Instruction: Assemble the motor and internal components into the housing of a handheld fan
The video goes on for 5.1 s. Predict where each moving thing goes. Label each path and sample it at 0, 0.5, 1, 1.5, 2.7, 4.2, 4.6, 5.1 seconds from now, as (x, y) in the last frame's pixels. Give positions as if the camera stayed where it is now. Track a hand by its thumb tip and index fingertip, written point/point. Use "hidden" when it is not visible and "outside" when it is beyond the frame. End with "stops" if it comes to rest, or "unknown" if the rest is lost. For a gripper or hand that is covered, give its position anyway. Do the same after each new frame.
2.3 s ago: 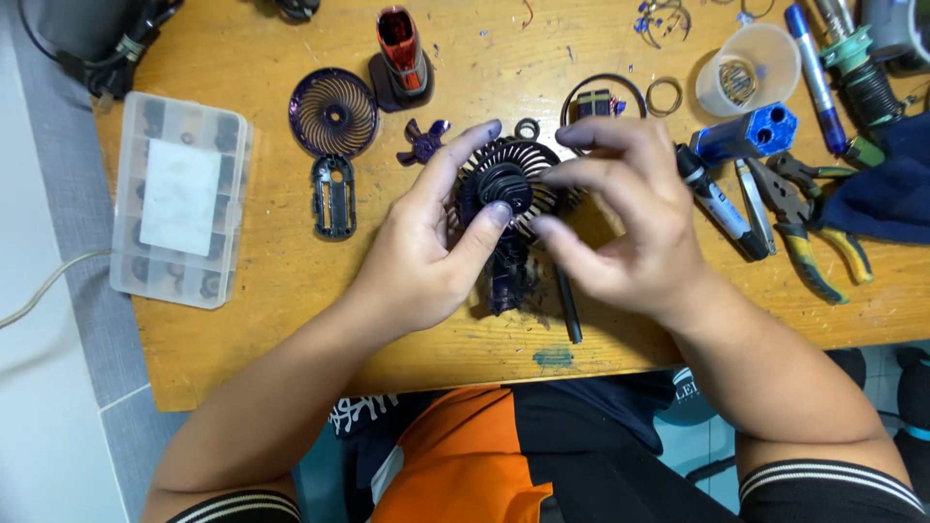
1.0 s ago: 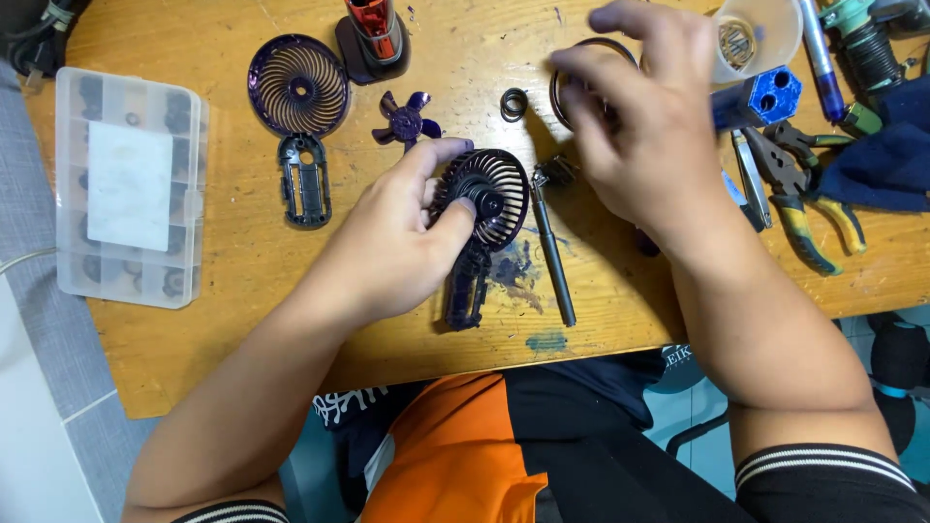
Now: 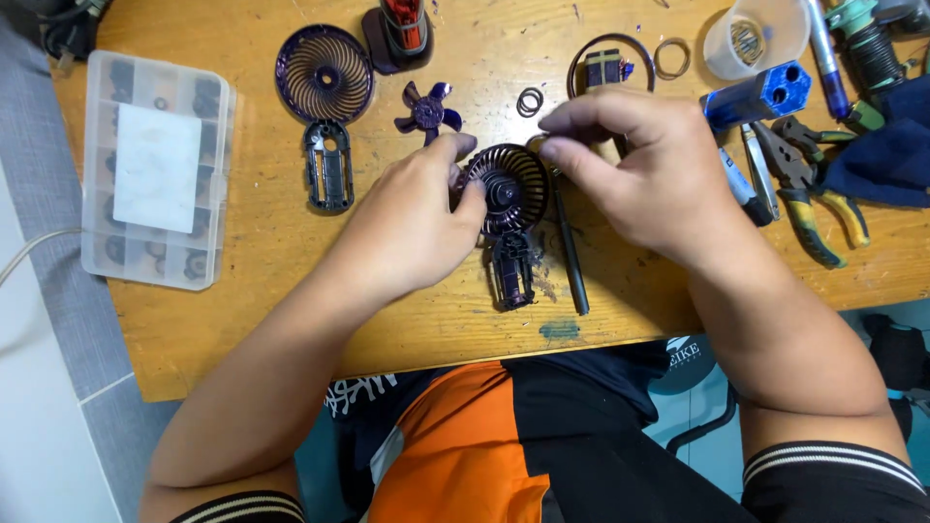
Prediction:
purple fan housing with motor and handle: (504, 206) (519, 193) (516, 179) (513, 171) (520, 171) (531, 180) (526, 173) (522, 171)
small black rubber O-ring: (539, 144) (535, 173) (531, 172) (528, 171) (538, 165) (549, 174) (544, 169) (541, 165)
left hand: (481, 184)/(471, 138) (500, 148)/(504, 137) (531, 193)/(517, 97) (517, 180)/(508, 90) (520, 182)/(503, 91) (531, 205)/(527, 110) (524, 194)/(518, 100) (523, 189)/(510, 93)
right hand: (544, 147)/(545, 128) (542, 172)/(554, 156) (540, 177)/(569, 158) (541, 178)/(562, 158) (562, 152)/(569, 158) (567, 147)/(571, 144) (562, 152)/(565, 157) (561, 150)/(566, 149)

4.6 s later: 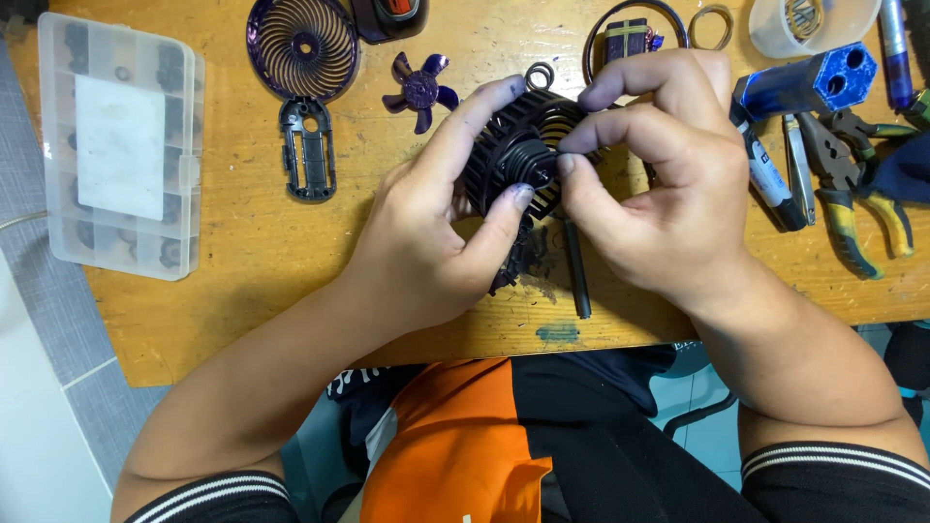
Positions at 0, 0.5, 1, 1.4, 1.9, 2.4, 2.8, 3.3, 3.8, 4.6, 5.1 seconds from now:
purple fan housing with motor and handle: (523, 171) (518, 170) (522, 164) (523, 164) (482, 140) (462, 131) (487, 148) (508, 166) (517, 177) (515, 167) (519, 170)
small black rubber O-ring: (538, 80) (538, 80) (538, 80) (538, 80) (538, 80) (546, 118) (553, 150) (562, 191) (565, 202) (532, 181) (529, 182)
left hand: (520, 196)/(516, 83) (518, 190)/(507, 74) (520, 196)/(501, 62) (515, 204)/(504, 67) (468, 144)/(449, 25) (422, 97)/(473, 42) (451, 110)/(481, 56) (482, 127)/(511, 100) (496, 144)/(520, 93) (509, 191)/(519, 80) (520, 212)/(519, 76)
right hand: (567, 146)/(571, 152) (566, 143)/(573, 143) (534, 181)/(549, 133) (524, 187)/(545, 126) (667, 42)/(649, 5) (549, 62)/(557, 69) (674, 109)/(666, 113) (584, 184)/(583, 174) (585, 193)/(582, 181) (551, 180)/(557, 173) (546, 177)/(559, 173)

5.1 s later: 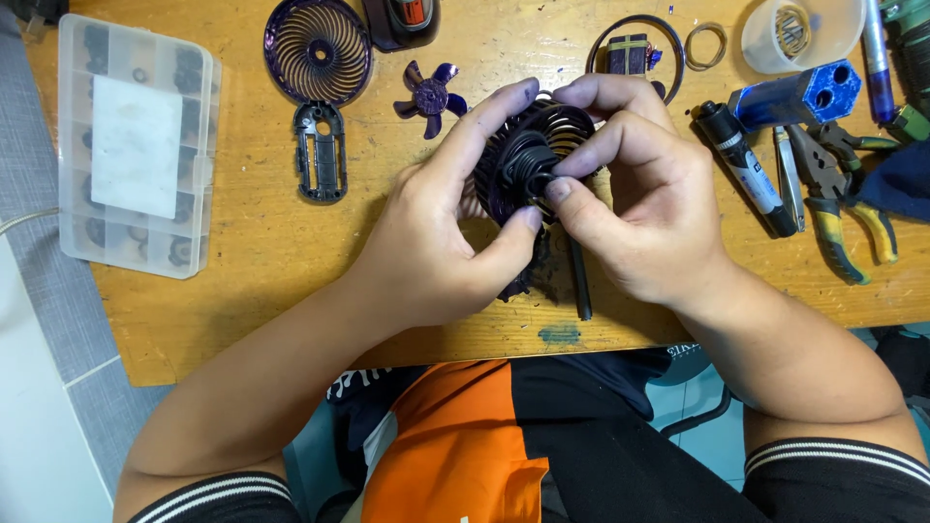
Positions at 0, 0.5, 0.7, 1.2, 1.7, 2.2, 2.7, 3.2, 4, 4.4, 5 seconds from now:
small black rubber O-ring: (539, 186) (544, 175) (545, 173) (551, 172) (558, 169) (557, 175) stops
left hand: (531, 214)/(532, 85) (529, 192)/(525, 84) (526, 190)/(523, 83) (528, 197)/(533, 92) (539, 205)/(534, 99) (531, 205)/(539, 111) (529, 202)/(534, 96) (532, 212)/(541, 100) (529, 209)/(546, 117) (530, 207)/(551, 118) (536, 209)/(540, 105)
right hand: (555, 181)/(567, 178) (569, 168)/(576, 168) (571, 164)/(582, 168) (579, 153)/(592, 156) (589, 146)/(600, 146) (585, 148)/(594, 154) (583, 146)/(590, 159) (582, 146)/(594, 156) (576, 148)/(583, 155) stops

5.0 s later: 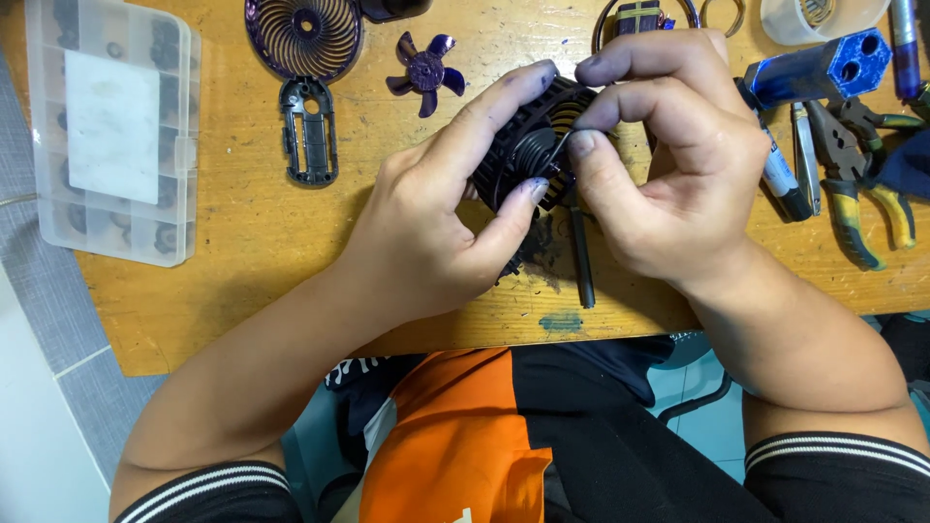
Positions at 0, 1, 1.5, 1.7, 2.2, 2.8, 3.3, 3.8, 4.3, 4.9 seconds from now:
left hand: (534, 189)/(539, 73) (539, 189)/(548, 80) (537, 184)/(540, 62) (526, 165)/(524, 41) (523, 168)/(527, 46) (514, 183)/(530, 79) (515, 187)/(515, 92) (521, 179)/(518, 79) (521, 174)/(520, 61) (512, 181)/(514, 58)
right hand: (583, 121)/(587, 125) (581, 128)/(581, 136) (586, 142)/(567, 128) (543, 173)/(553, 115) (534, 166)/(548, 126) (535, 184)/(547, 146) (588, 159)/(644, 86) (578, 169)/(594, 63) (574, 169)/(576, 56) (560, 162)/(563, 84)

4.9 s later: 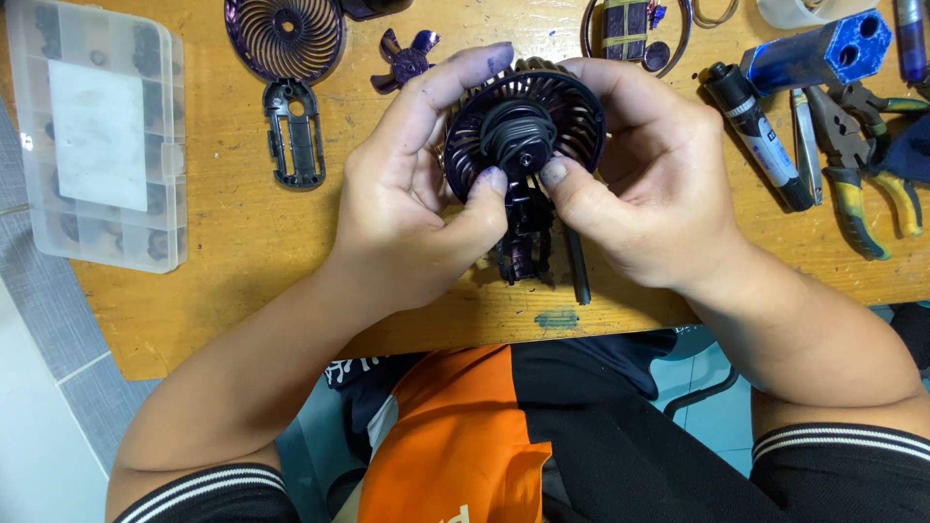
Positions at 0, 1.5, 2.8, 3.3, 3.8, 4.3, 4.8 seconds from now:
purple fan housing with motor and handle: (523, 154) (521, 154) (521, 178) (519, 180) (514, 185) (514, 193) (512, 193)
left hand: (498, 180)/(496, 55) (498, 187)/(511, 73) (490, 196)/(536, 95) (504, 197)/(538, 113) (503, 196)/(519, 132) (489, 219)/(516, 145) (489, 214)/(521, 147)
right hand: (547, 160)/(548, 79) (555, 168)/(556, 67) (541, 167)/(569, 94) (534, 172)/(565, 107) (540, 177)/(541, 121) (538, 192)/(534, 132) (535, 186)/(538, 134)

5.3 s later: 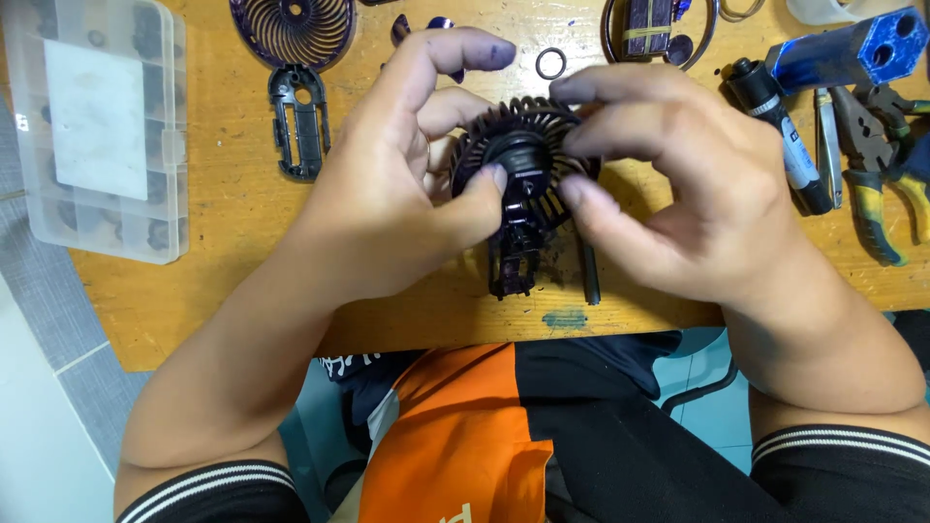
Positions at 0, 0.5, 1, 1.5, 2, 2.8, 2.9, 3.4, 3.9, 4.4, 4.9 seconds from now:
purple fan housing with motor and handle: (522, 177) (544, 183) (578, 264) (581, 282) (581, 262) (551, 273) stops
left hand: (499, 177)/(505, 64) (506, 177)/(530, 44) (522, 234)/(528, 225) (522, 261)/(547, 243) (529, 238)/(553, 219) (518, 264)/(510, 234) (513, 249)/(511, 229) (504, 272)/(513, 223) (492, 261)/(510, 227) (492, 259)/(516, 223) (523, 257)/(515, 216)
right hand: (565, 180)/(580, 142) (558, 190)/(565, 126) (576, 246)/(554, 203) (579, 264)/(541, 209) (576, 238)/(543, 194) (581, 300)/(598, 225) (578, 295)/(590, 232) (576, 280)/(580, 222) (585, 270)/(582, 226) (586, 276)/(581, 223) (590, 284)/(582, 228)

